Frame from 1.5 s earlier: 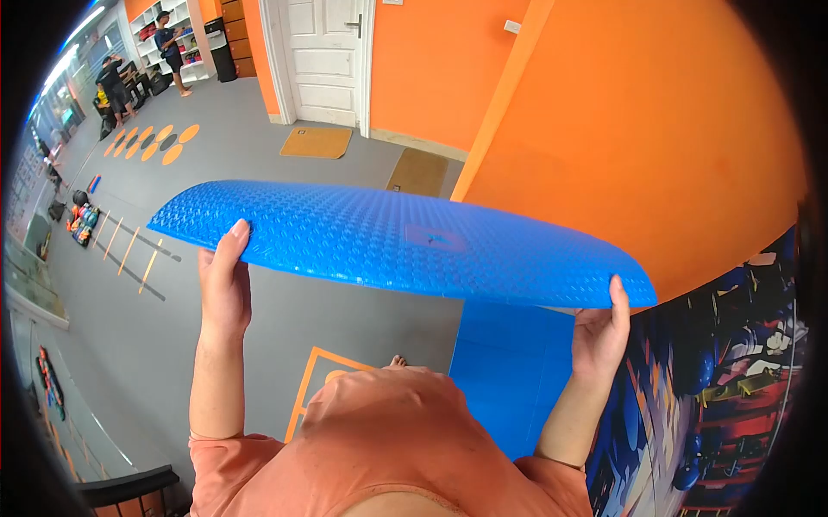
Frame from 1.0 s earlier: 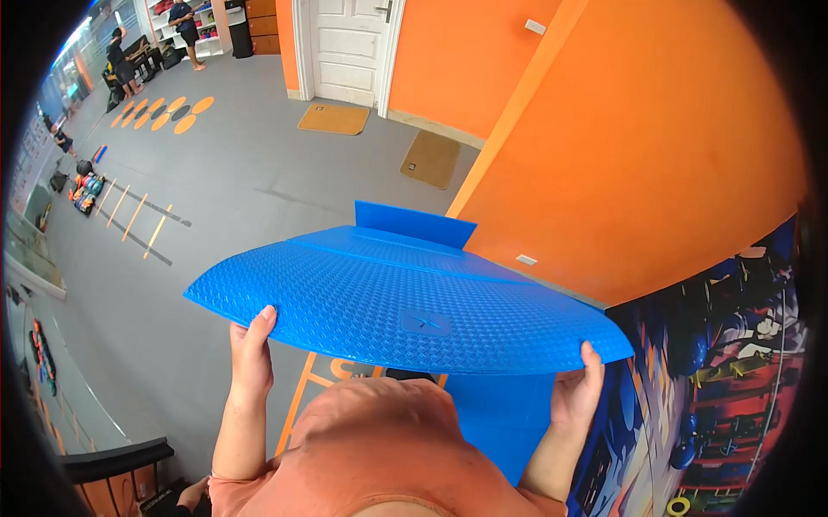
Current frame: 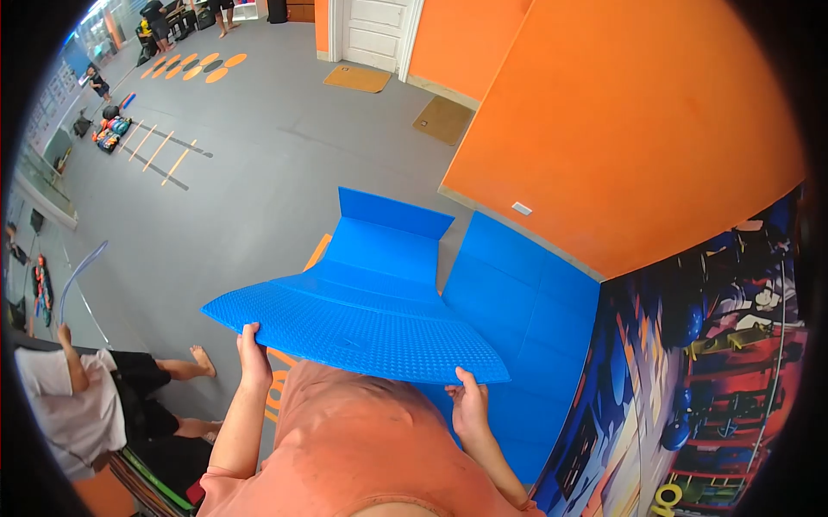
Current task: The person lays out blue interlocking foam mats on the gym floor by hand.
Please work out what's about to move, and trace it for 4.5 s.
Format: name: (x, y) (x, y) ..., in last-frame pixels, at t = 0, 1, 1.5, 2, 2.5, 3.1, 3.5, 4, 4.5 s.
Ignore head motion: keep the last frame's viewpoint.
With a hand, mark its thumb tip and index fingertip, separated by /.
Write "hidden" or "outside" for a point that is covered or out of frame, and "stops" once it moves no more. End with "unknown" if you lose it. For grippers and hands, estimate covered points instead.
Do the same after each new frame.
blue folding foam mat: (375, 291) (332, 354) (328, 370) (327, 390) (319, 399) (322, 422) (322, 438) stops
left hand: (254, 324)/(257, 320) (197, 406)/(203, 403) (208, 449)/(214, 450) (224, 488)/(228, 488) (227, 503)/(229, 504) outside outside outside outside
right hand: (460, 371)/(460, 373) (344, 487)/(343, 490) (347, 513)/(347, 512) outside outside outside outside outside outside

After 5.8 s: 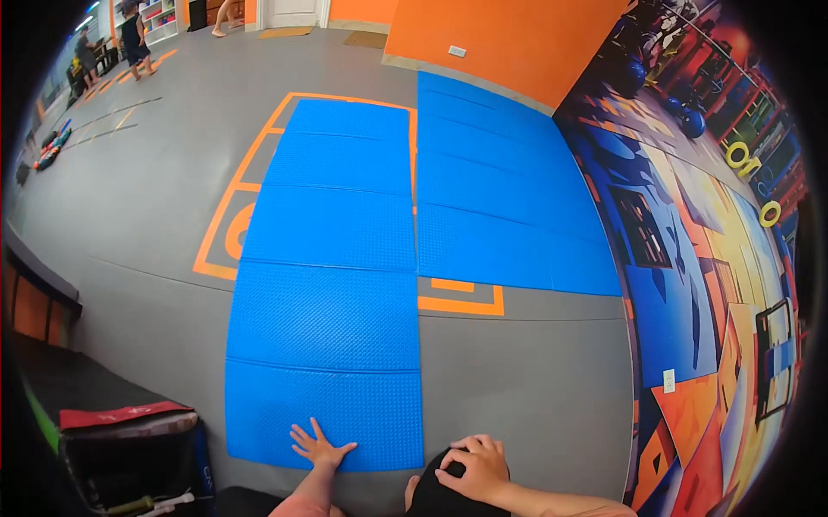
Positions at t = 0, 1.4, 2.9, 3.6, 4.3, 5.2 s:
blue folding foam mat: (330, 233) (369, 193) (377, 188) (379, 192) (345, 145) (345, 145)
left hand: (357, 447)/(307, 422) (372, 323)/(357, 290) (394, 290)/(384, 268) (395, 297)/(391, 272) outside/(321, 505) outside
right hand: (442, 475)/(450, 468) (462, 359)/(485, 350) (459, 359)/(482, 351) (458, 358)/(481, 350) (460, 351)/(484, 346) (492, 502)/(481, 497)

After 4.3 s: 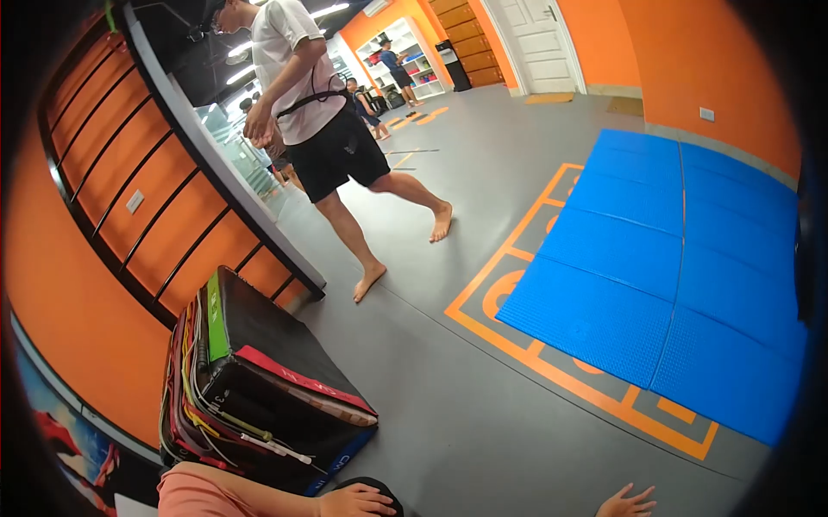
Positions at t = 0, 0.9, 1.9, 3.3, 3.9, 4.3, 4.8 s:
right hand: (633, 483)/(655, 487) outside unknown

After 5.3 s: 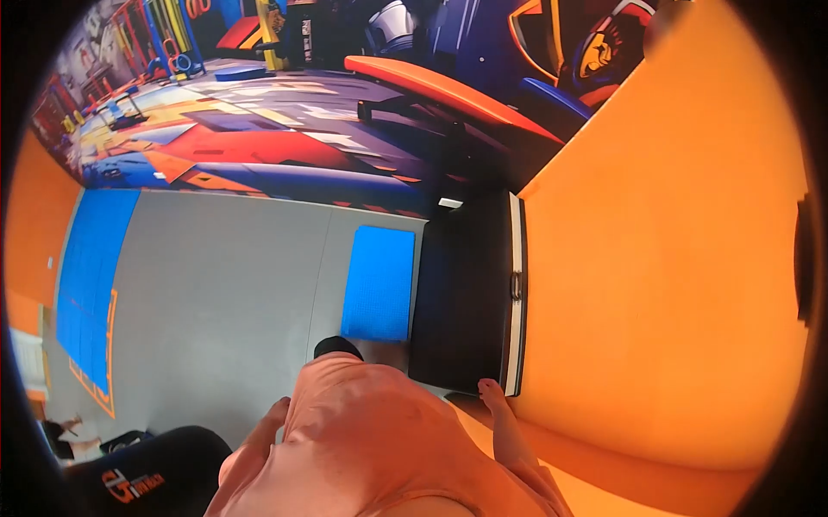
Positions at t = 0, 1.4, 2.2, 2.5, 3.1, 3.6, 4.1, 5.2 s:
blue folding foam mat: (379, 282) (382, 278) (285, 265) (258, 283) (141, 336) (92, 278) (108, 223) (204, 129)
left hand: (294, 411)/(294, 408) (362, 314)/(348, 316) (250, 357)/(254, 356) (195, 436)/(197, 431) (98, 437)/(101, 423) (51, 354)/(56, 342) (91, 307)/(109, 305) (183, 375)/(189, 359)
right hand: (479, 382)/(479, 382) (401, 347)/(404, 344) (368, 320)/(369, 327) (285, 346)/(295, 339) (192, 395)/(191, 385) (90, 271)/(81, 258) (86, 262)/(84, 249) outside

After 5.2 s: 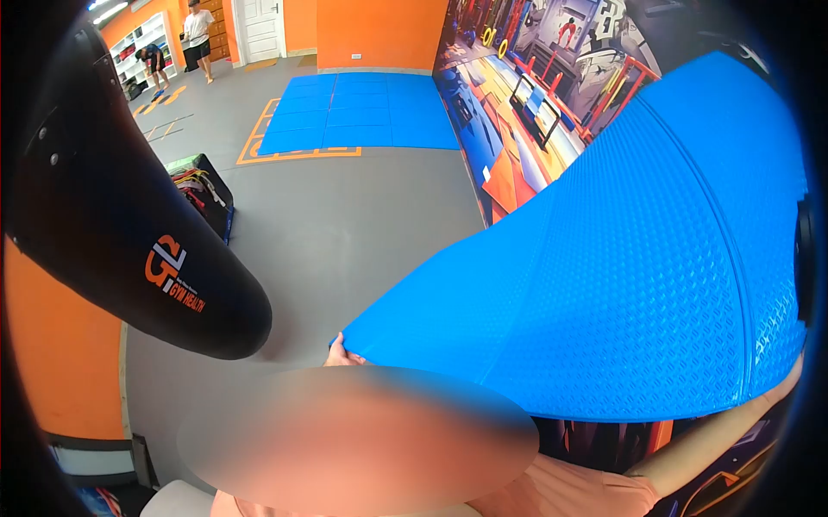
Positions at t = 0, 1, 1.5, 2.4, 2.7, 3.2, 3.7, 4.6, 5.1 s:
blue folding foam mat: (602, 304) (560, 351) (540, 318) (460, 244) (475, 191) (496, 155) (445, 109) (363, 82) (365, 66)
left hand: (338, 329)/(359, 334) (289, 405)/(293, 408) (282, 409)/(286, 410) (268, 394)/(273, 394) (287, 361)/(295, 361) (308, 290)/(312, 286) (299, 192)/(299, 192) (266, 98)/(265, 99) (272, 72)/(272, 73)

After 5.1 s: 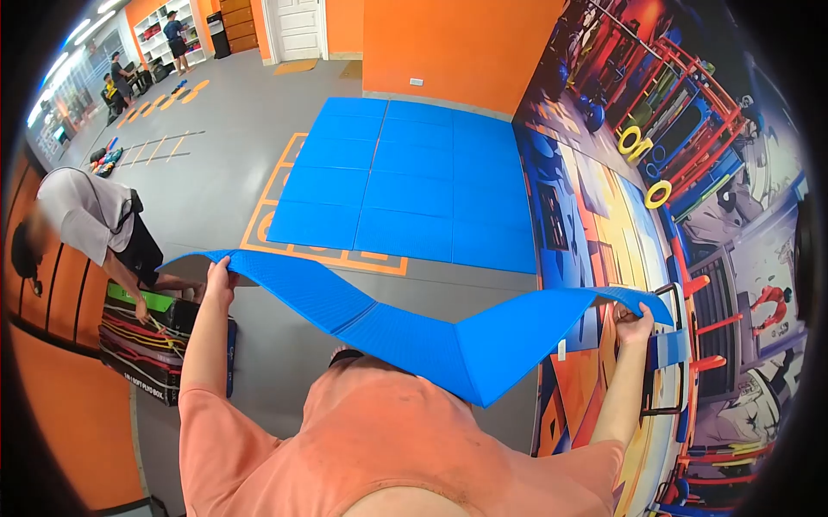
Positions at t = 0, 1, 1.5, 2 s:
blue folding foam mat: (427, 346) (393, 269) (410, 274) (406, 278)
left hand: (227, 255)/(226, 255) (253, 340)/(257, 345) (273, 361)/(278, 365) (286, 376)/(288, 379)
right hand: (641, 302)/(635, 303) (549, 320)/(543, 315) (504, 339)/(500, 338) (491, 341)/(488, 341)

